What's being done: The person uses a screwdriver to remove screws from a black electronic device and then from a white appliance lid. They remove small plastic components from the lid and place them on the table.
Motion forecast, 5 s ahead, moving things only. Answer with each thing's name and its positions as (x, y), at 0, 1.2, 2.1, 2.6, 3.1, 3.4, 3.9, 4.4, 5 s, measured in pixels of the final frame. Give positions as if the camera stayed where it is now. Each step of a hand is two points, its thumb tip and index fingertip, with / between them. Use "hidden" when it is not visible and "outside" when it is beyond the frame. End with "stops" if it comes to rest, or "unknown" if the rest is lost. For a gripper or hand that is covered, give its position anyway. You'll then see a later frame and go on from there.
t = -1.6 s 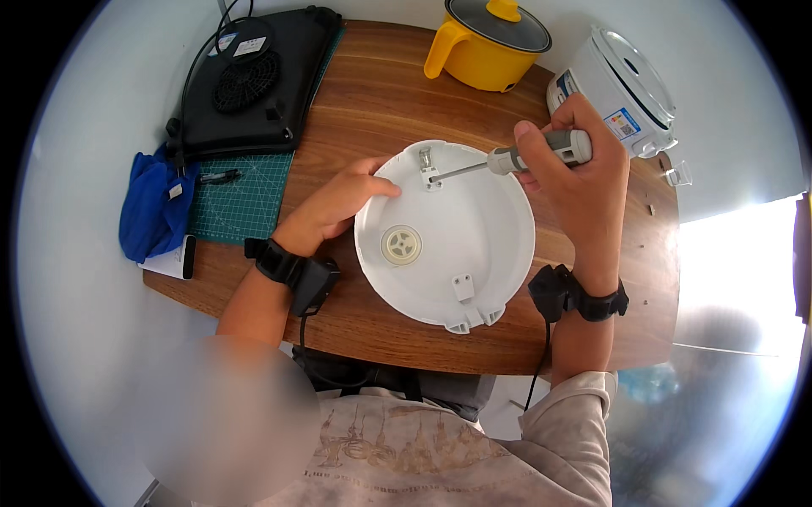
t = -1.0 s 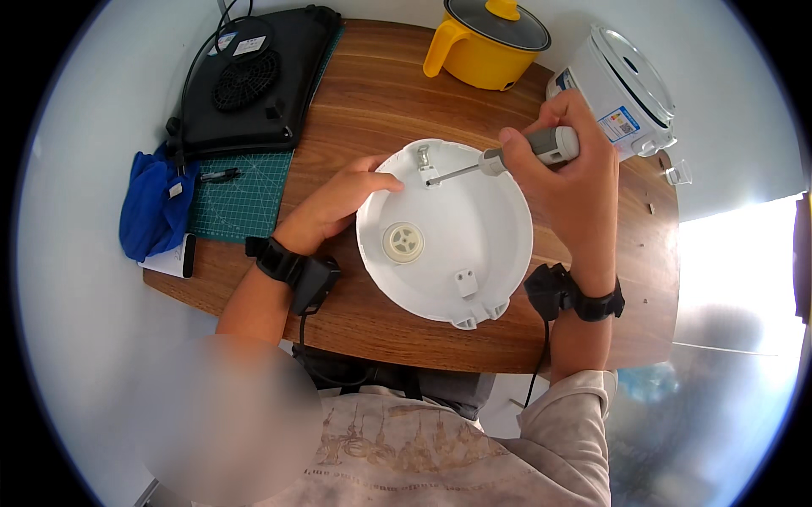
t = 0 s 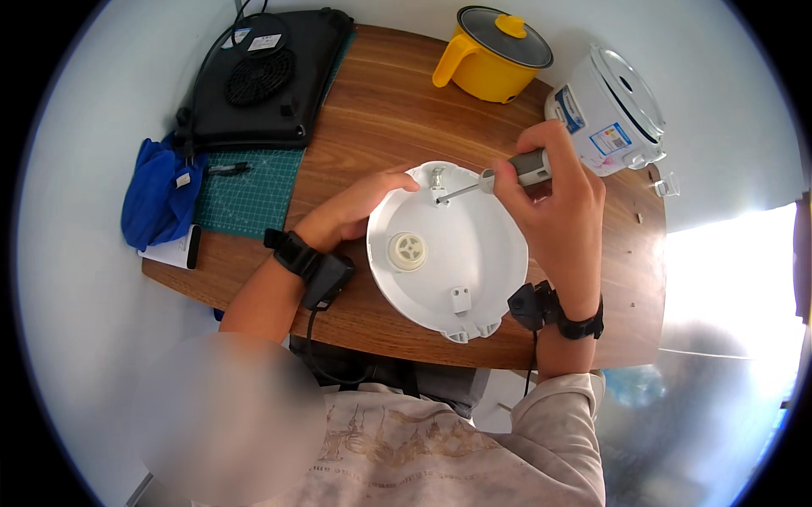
white round appliance lid: (447, 251) (444, 252) (440, 255) (442, 255) (442, 255) (442, 255) (443, 257) (444, 256) (449, 214)
gray-handled screwdriver: (496, 179) (491, 171) (543, 171) (557, 173) (557, 174) (558, 173) (549, 178) (536, 187) (532, 180)
translucent white sealing ring: (406, 251) (407, 251) (394, 249) (396, 231) (396, 231) (396, 231) (394, 232) (394, 261) (407, 235)
cream slotted steam valve body: (407, 251) (410, 249) (393, 249) (395, 230) (395, 230) (395, 230) (393, 231) (394, 261) (409, 235)
left hand: (420, 184)/(436, 183) (419, 183)/(435, 183) (407, 163)/(410, 165) (379, 142)/(385, 128) (373, 125)/(371, 110) (372, 136)/(366, 106) (405, 168)/(410, 155) (419, 205)/(414, 187) (400, 169)/(400, 151)
right hand: (498, 161)/(527, 154) (508, 165)/(521, 149) (565, 174)/(570, 157) (576, 176)/(585, 160) (577, 176)/(586, 160) (576, 176)/(585, 161) (569, 178)/(578, 161) (552, 187)/(560, 167) (545, 172)/(565, 172)

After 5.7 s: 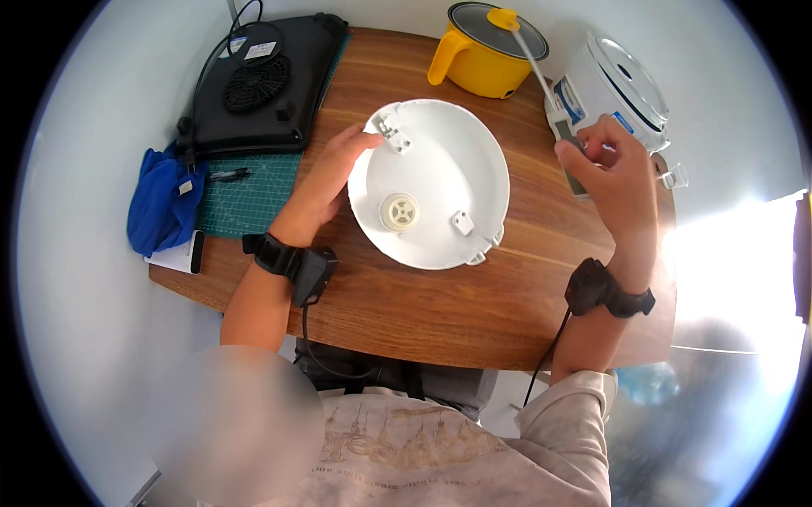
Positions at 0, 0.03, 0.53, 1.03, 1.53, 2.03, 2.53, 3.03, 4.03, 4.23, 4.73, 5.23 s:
white round appliance lid: (429, 184) (427, 179) (427, 163) (439, 152) (434, 140) (445, 133) (453, 131) (447, 136) (442, 160) (436, 163) (449, 166) (452, 174)
gray-handled screwdriver: (558, 118) (561, 121) (520, 159) (530, 160) stops
translucent white sealing ring: (400, 212) (397, 207) (403, 195) (425, 196) (422, 175) (424, 167) (428, 175) (426, 177) (433, 183) (432, 178) (445, 184) (405, 285)
cream slotted steam valve body: (401, 212) (399, 207) (406, 193) (431, 195) (434, 175) (436, 168) (440, 175) (438, 179) (394, 157) (386, 154) (366, 147) (359, 124)
white steam valve cap: hidden hidden hidden hidden hidden hidden hidden hidden (391, 169) (373, 155) (353, 141) (345, 128)
left hand: (380, 133)/(394, 129) (375, 129)/(391, 127) (376, 124)/(382, 123) (385, 124)/(392, 125) (373, 117)/(398, 109) (413, 172)/(419, 131) (420, 193)/(427, 135) (417, 196)/(423, 132) (411, 173)/(422, 142) (396, 164)/(405, 145) (368, 128)/(379, 131) (342, 110)/(361, 110)
right hand: (560, 146)/(588, 155) (558, 150)/(585, 156) (525, 172)/(537, 160) (431, 216)/(430, 178) (424, 193)/(440, 171) (424, 192)/(431, 156) (432, 197)/(433, 160) (434, 197)/(435, 166) (439, 180)/(443, 164) (444, 173)/(448, 161) (460, 178)/(459, 167) (419, 279)/(415, 267)

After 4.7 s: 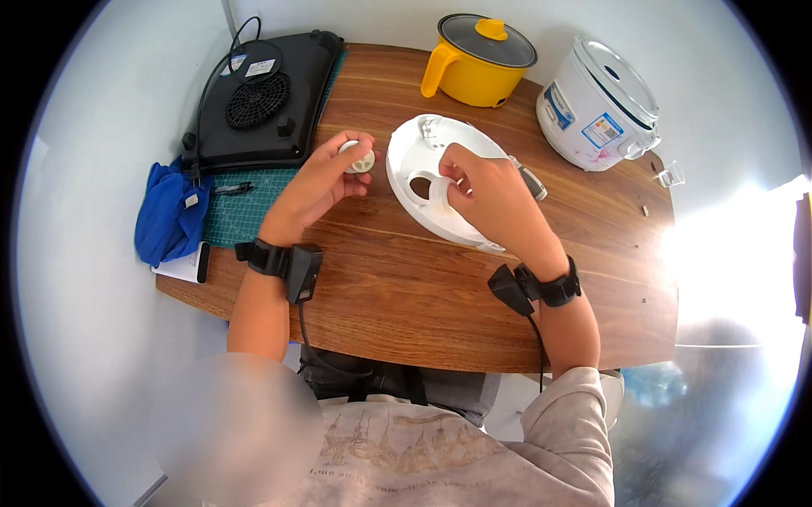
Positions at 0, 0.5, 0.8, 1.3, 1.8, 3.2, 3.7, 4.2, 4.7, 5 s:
translucent white sealing ring: (439, 193) (404, 292) (408, 289) (393, 287) (312, 225) (293, 193) stops
cream slotted steam valve body: (363, 160) (356, 138) (362, 157) (349, 150) (265, 159) (386, 178) (290, 239) (269, 228) stops
white steam valve cap: (350, 155) (343, 142) (350, 155) (338, 147) (256, 168) (279, 203) (263, 202) (253, 206) stops
left hand: (364, 142)/(375, 144) (339, 125)/(357, 124) (349, 124)/(372, 148) (330, 115)/(358, 137) (235, 161)/(259, 137) (292, 215)/(276, 192) (267, 215)/(256, 203) (246, 204)/(239, 192) (364, 178)/(347, 156) (400, 172)/(380, 156)
right hand: (453, 186)/(451, 176) (417, 285)/(413, 274) (418, 282)/(415, 275) (398, 281)/(400, 269) (317, 219)/(329, 209) (383, 195)/(394, 157) (299, 248)/(303, 232) (298, 237)/(290, 220) (538, 175)/(545, 167) (528, 189)/(537, 179)

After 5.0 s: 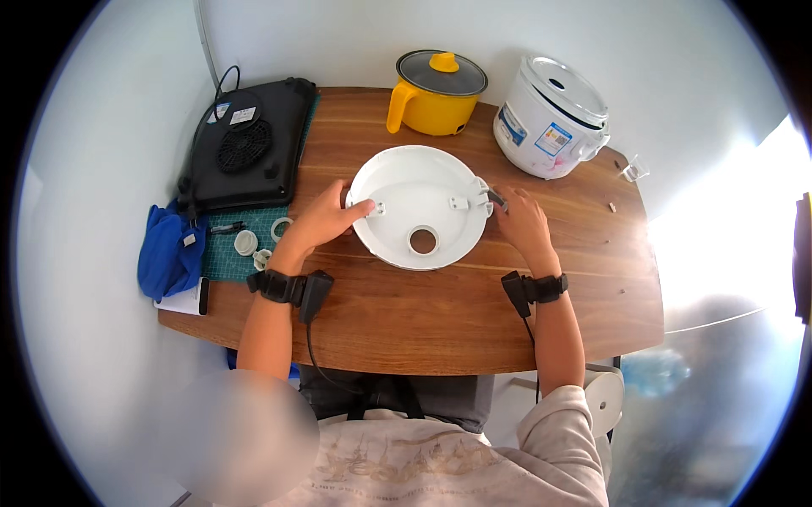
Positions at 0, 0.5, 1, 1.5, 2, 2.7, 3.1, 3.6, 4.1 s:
white round appliance lid: (419, 207) (411, 215) (404, 216) (407, 219) (402, 219) (403, 223) (396, 223) (394, 229) (397, 233)
small metal screw: (622, 290) (622, 290) (622, 290) (622, 290) (622, 290) (623, 290) (567, 259) (404, 188) (400, 198)
left hand: (374, 202)/(356, 190) (363, 210)/(366, 190) (355, 202)/(358, 186) (344, 194)/(349, 194) (339, 185)/(348, 183) (338, 175)/(356, 186) (336, 180)/(361, 176) (365, 198)/(372, 185) (369, 212)/(380, 191)
right hand: (492, 203)/(500, 193) (496, 219)/(510, 207) (494, 225)/(499, 202) (489, 228)/(498, 212) (515, 237)/(529, 218) (625, 289)/(625, 286) (548, 229)/(550, 222) (419, 191)/(418, 188) (416, 198)/(414, 194)

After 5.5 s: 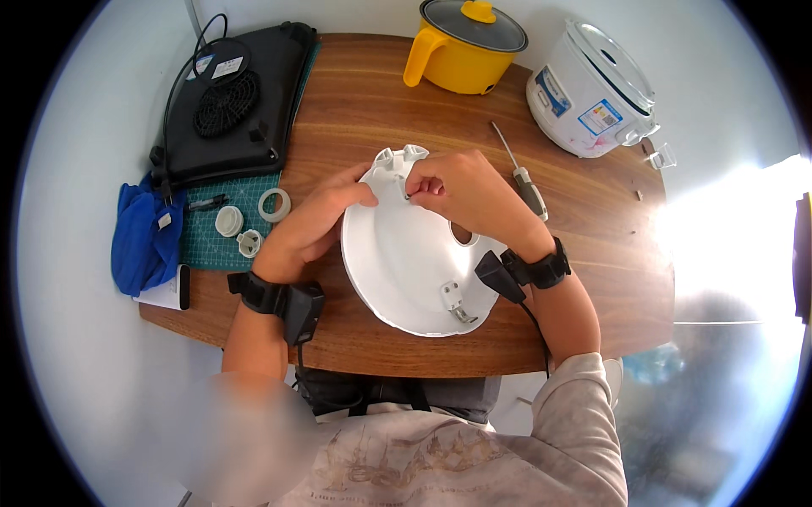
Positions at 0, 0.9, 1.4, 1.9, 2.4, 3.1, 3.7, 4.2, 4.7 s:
gray-handled screwdriver: (521, 177) (521, 177) (521, 177) (534, 182) (510, 268) (481, 255) (476, 256) (480, 251) (488, 257)
small metal screw: (409, 196) (399, 207) (400, 209) (403, 213) (404, 208) (391, 207) (386, 209) (388, 212) (389, 216)
left hand: (378, 194)/(391, 168) (382, 196)/(384, 173) (396, 200)/(389, 176) (401, 207)/(397, 176) (401, 203)/(392, 172) (401, 198)/(389, 169) (401, 196)/(387, 168) (400, 204)/(389, 165) (410, 210)/(391, 160)
right hand: (420, 198)/(416, 193) (462, 183)/(456, 164) (548, 190)/(556, 185) (539, 193)/(553, 190) (535, 261)/(542, 241) (507, 257)/(508, 235) (504, 264)/(495, 244) (516, 262)/(501, 246) (524, 272)/(507, 262)

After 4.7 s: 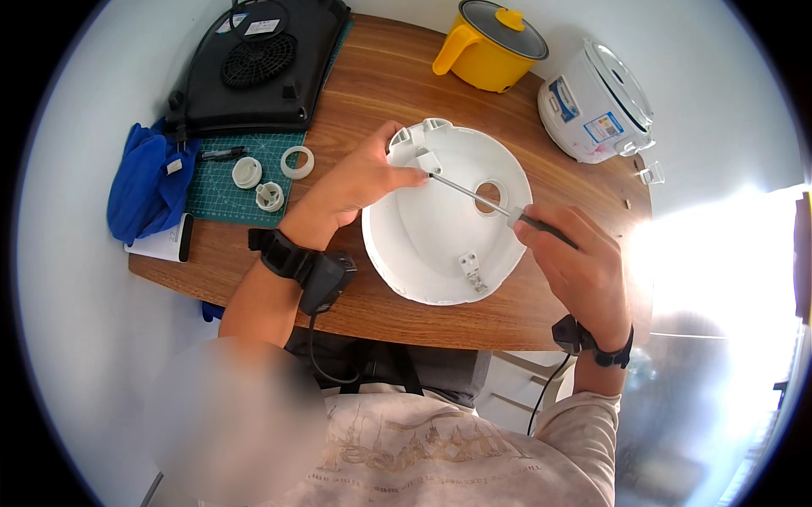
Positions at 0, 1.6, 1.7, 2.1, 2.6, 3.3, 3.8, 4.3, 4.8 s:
gray-handled screwdriver: (519, 218) (567, 217) (570, 214) (548, 217) (548, 217) hidden hidden hidden hidden
small metal screw: (431, 175) (512, 156) (518, 154) (511, 160) (500, 171) (427, 169) (433, 166) hidden hidden
left hand: (435, 181)/(416, 137) (428, 177)/(416, 140) (427, 176)/(415, 140) (424, 176)/(411, 141) (426, 175)/(412, 141) (427, 171)/(417, 141) (432, 161)/(422, 137) stops
right hand: (538, 244)/(527, 230) (575, 225)/(579, 214) (576, 224)/(579, 212) (561, 210)/(564, 200) (510, 177)/(504, 164) (439, 173)/(437, 171) (441, 172)/(442, 167) (441, 174)/(449, 172) (443, 167)/(451, 165)

